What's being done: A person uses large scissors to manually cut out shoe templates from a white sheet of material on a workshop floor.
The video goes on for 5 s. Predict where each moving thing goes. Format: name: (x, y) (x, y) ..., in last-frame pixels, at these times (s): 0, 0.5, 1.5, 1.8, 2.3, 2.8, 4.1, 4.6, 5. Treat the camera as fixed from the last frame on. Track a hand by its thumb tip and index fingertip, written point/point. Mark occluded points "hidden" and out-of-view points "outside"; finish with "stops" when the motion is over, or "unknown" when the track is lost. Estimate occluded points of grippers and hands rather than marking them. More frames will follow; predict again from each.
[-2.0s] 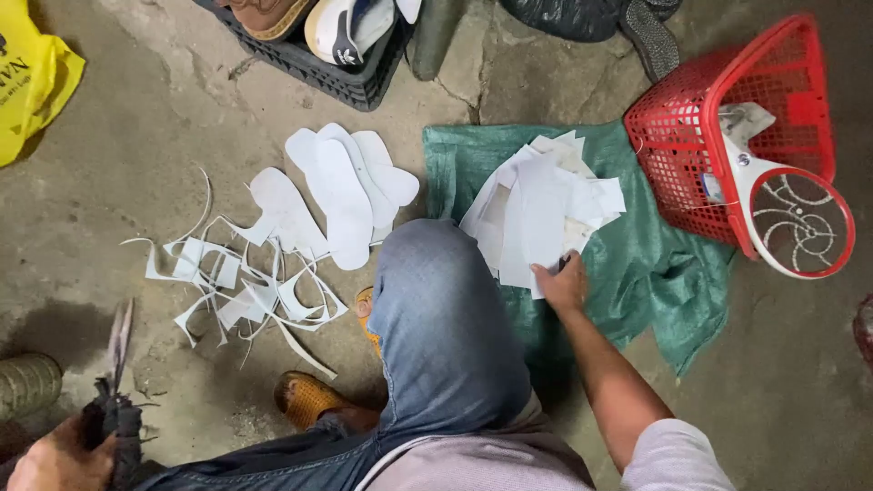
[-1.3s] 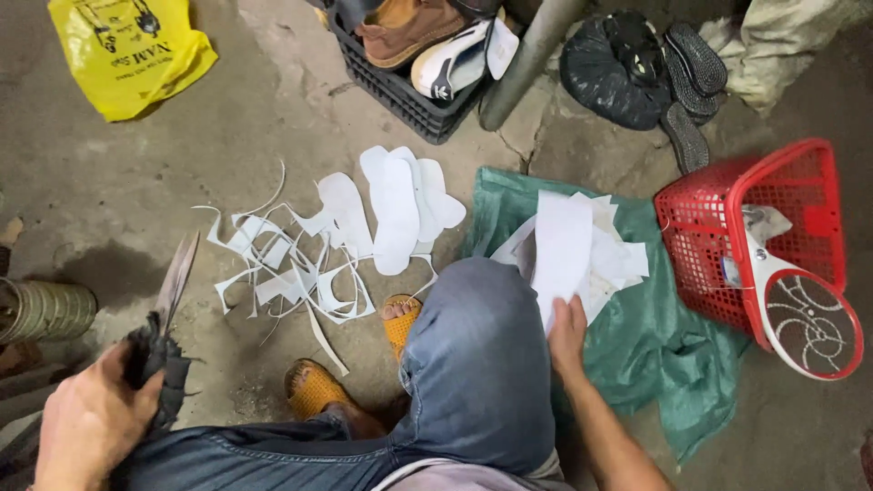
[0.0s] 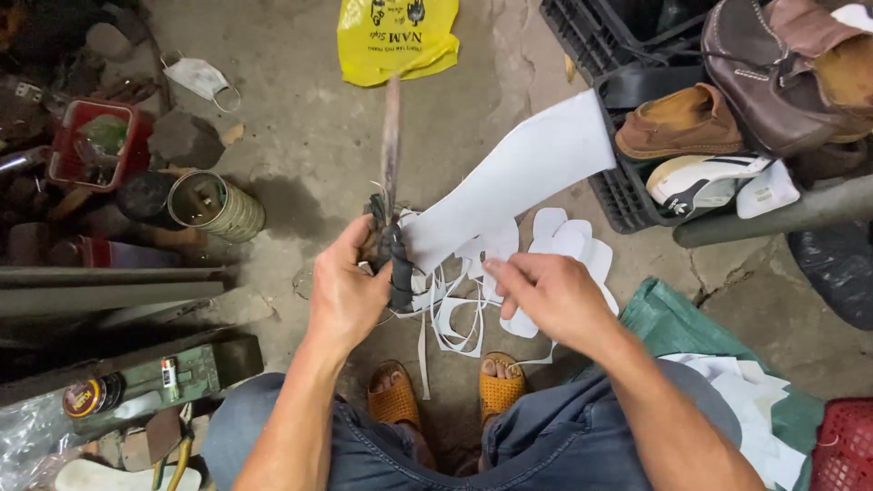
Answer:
large scissors with black wrapped handles: (390, 225) (420, 224) (451, 262) (452, 257) (439, 255) (441, 251) (440, 246) (447, 250) (451, 258)
white sheet with traced insole outline: (516, 175) (514, 299) (557, 208) (519, 240) (490, 274) (494, 278) (503, 278) (526, 274) (546, 265)
left hand: (405, 256)/(394, 231) (405, 263)/(410, 213) (440, 305)/(427, 263) (442, 308)/(433, 264) (436, 294)/(421, 252) (441, 300)/(423, 251) (434, 295)/(425, 255) (432, 300)/(428, 262) (435, 306)/(434, 268)
right hand: (494, 263)/(495, 297) (491, 263)/(482, 246) (571, 195)/(628, 136) (533, 226)/(566, 164) (492, 253)/(506, 187) (503, 256)/(513, 197) (508, 257)/(512, 196) (536, 251)/(533, 190) (542, 242)/(543, 182)

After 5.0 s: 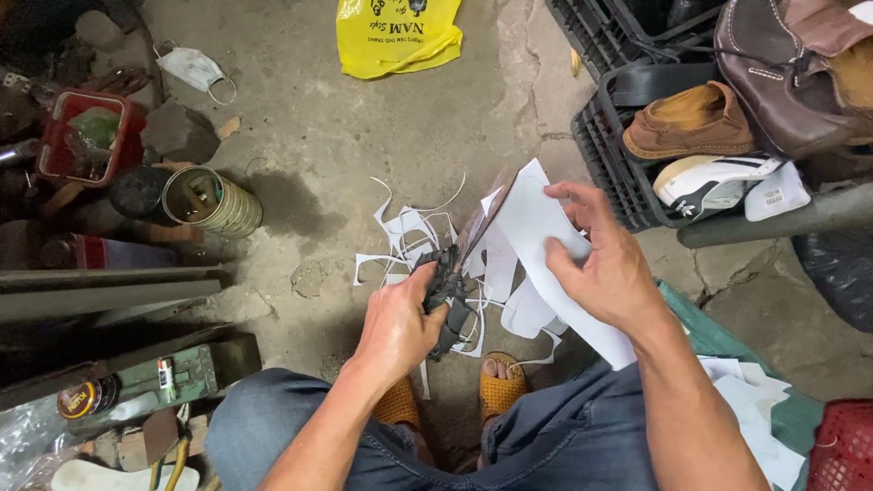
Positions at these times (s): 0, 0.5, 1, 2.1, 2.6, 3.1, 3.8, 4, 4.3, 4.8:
large scissors with black wrapped handles: (454, 262) (457, 265) (457, 263) (464, 264) (445, 252) (470, 274) (463, 261) stops
white sheet with traced insole outline: (554, 273) (564, 277) (563, 277) (584, 276) (544, 202) (572, 194) (655, 238) (648, 242) (650, 236) (654, 227)
left hand: (438, 311)/(437, 271) (448, 312)/(439, 268) (443, 313)/(438, 267) (439, 314)/(442, 274) (437, 307)/(435, 269) (467, 319)/(481, 300) (453, 314)/(438, 262) (454, 312)/(440, 261) (451, 312)/(439, 260) (455, 312)/(446, 267)
right hand: (551, 249)/(552, 188) (527, 228)/(545, 198) (525, 227)/(541, 197) (530, 242)/(538, 207) (507, 248)/(512, 228) (533, 227)/(466, 214) (523, 230)/(515, 222) (516, 237)/(509, 233) (515, 237)/(510, 231) (521, 234)/(522, 224)

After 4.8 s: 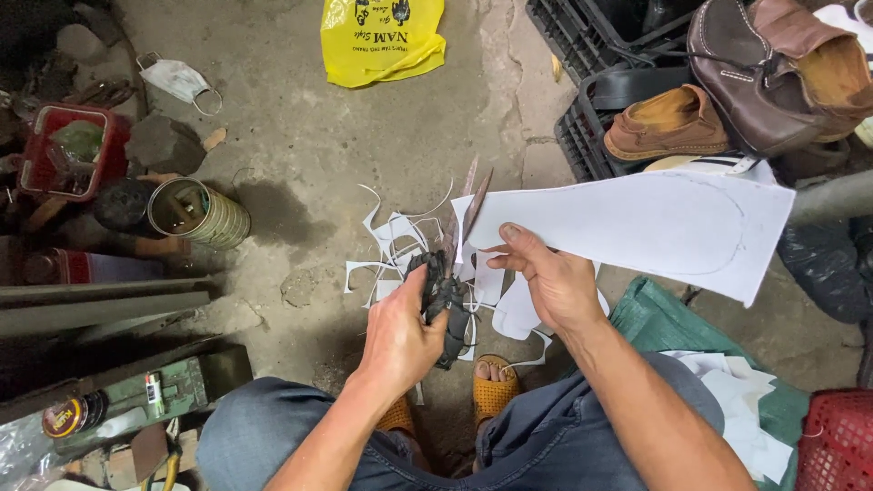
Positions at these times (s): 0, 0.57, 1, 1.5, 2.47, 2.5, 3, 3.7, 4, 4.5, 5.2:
white sheet with traced insole outline: (634, 225) (643, 174) (642, 160) (625, 159) (605, 148) (604, 146) (581, 146) (565, 155) (571, 157) (555, 159) (553, 161)
right hand: (506, 236)/(508, 226) (532, 224)/(527, 216) (538, 222)/(529, 217) (526, 229)/(516, 226) (541, 224)/(528, 224) (540, 223)/(528, 222) (529, 226)/(516, 227) (522, 236)/(508, 237) (511, 228)/(498, 231) (558, 199)/(536, 215) (556, 198)/(546, 229)

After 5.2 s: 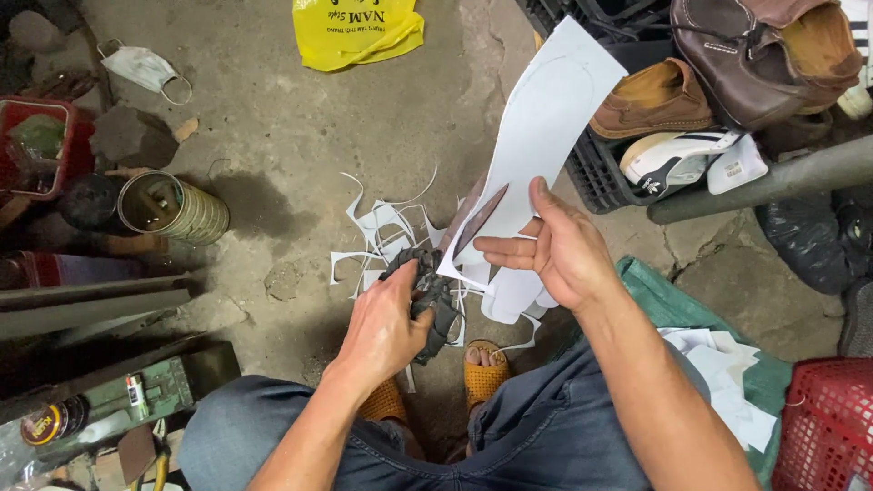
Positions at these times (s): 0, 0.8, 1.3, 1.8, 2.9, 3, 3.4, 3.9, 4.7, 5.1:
white sheet with traced insole outline: (535, 143) (531, 143) (531, 146) (526, 144) (521, 161) (519, 162) (529, 162) (517, 168) (517, 165) (505, 171)
right hand: (539, 181)/(530, 214) (529, 193)/(517, 222) (530, 193)/(516, 223) (518, 199)/(513, 235) (536, 188)/(508, 202) (533, 190)/(509, 207) (547, 191)/(530, 226) (539, 196)/(519, 232) (526, 196)/(516, 228) (516, 205)/(508, 239)

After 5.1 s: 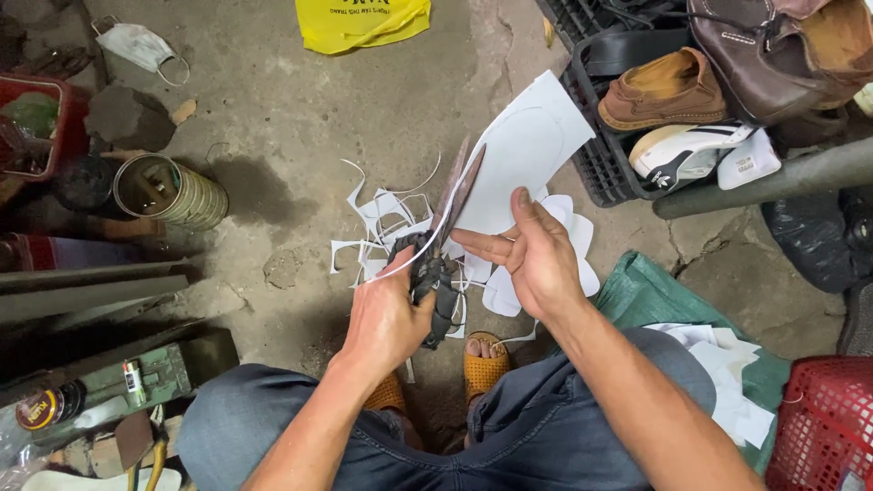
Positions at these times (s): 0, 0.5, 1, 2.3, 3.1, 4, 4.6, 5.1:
white sheet with traced insole outline: (514, 160) (507, 163) (495, 173) (500, 193) (494, 208) (492, 225) (497, 229) (494, 248)
right hand: (524, 194)/(515, 229) (518, 196)/(510, 231) (506, 204)/(507, 239) (522, 186)/(518, 219) (512, 188)/(505, 216) (502, 198)/(501, 227) (504, 194)/(503, 225) (499, 213)/(495, 239)

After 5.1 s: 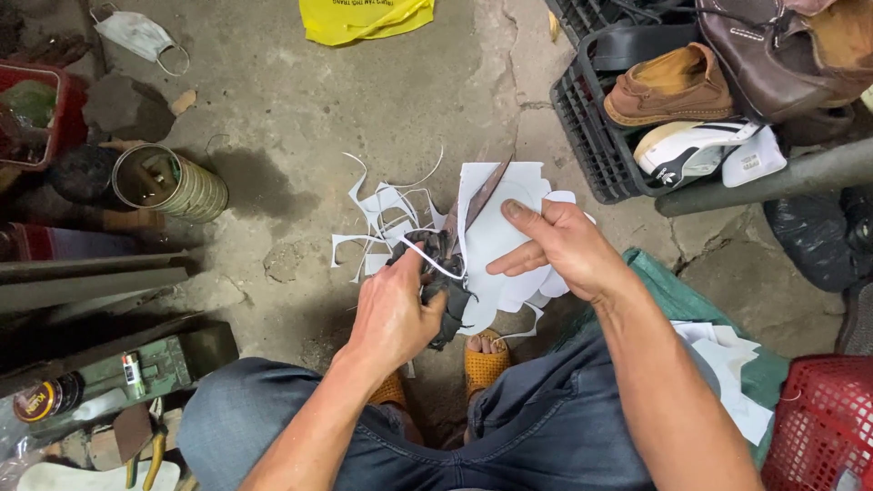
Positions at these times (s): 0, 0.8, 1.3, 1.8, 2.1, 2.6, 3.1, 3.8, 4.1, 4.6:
large scissors with black wrapped handles: (450, 244) (459, 252) (458, 256) (462, 258) (462, 260) (462, 265) (461, 267) (439, 231) (451, 233) (447, 242)
white sheet with traced insole outline: (501, 243) (529, 246) (527, 247) (545, 249) (552, 248) (546, 249) (548, 250) (566, 169) (594, 188) (591, 192)
left hand: (434, 298)/(423, 252) (431, 306)/(430, 273) (441, 308)/(434, 280) (437, 311)/(435, 283) (437, 314)/(436, 280) (439, 312)/(437, 267) (431, 313)/(436, 274) (464, 279)/(461, 255) (447, 293)/(436, 249) (446, 290)/(430, 243)
right hand: (507, 207)/(502, 234) (529, 205)/(526, 208) (520, 217)/(515, 215) (531, 216)/(539, 217) (531, 213)/(550, 221) (516, 222)/(536, 221) (524, 228)/(537, 222) (486, 207)/(472, 212) (532, 176)/(535, 148) (521, 185)/(519, 157)

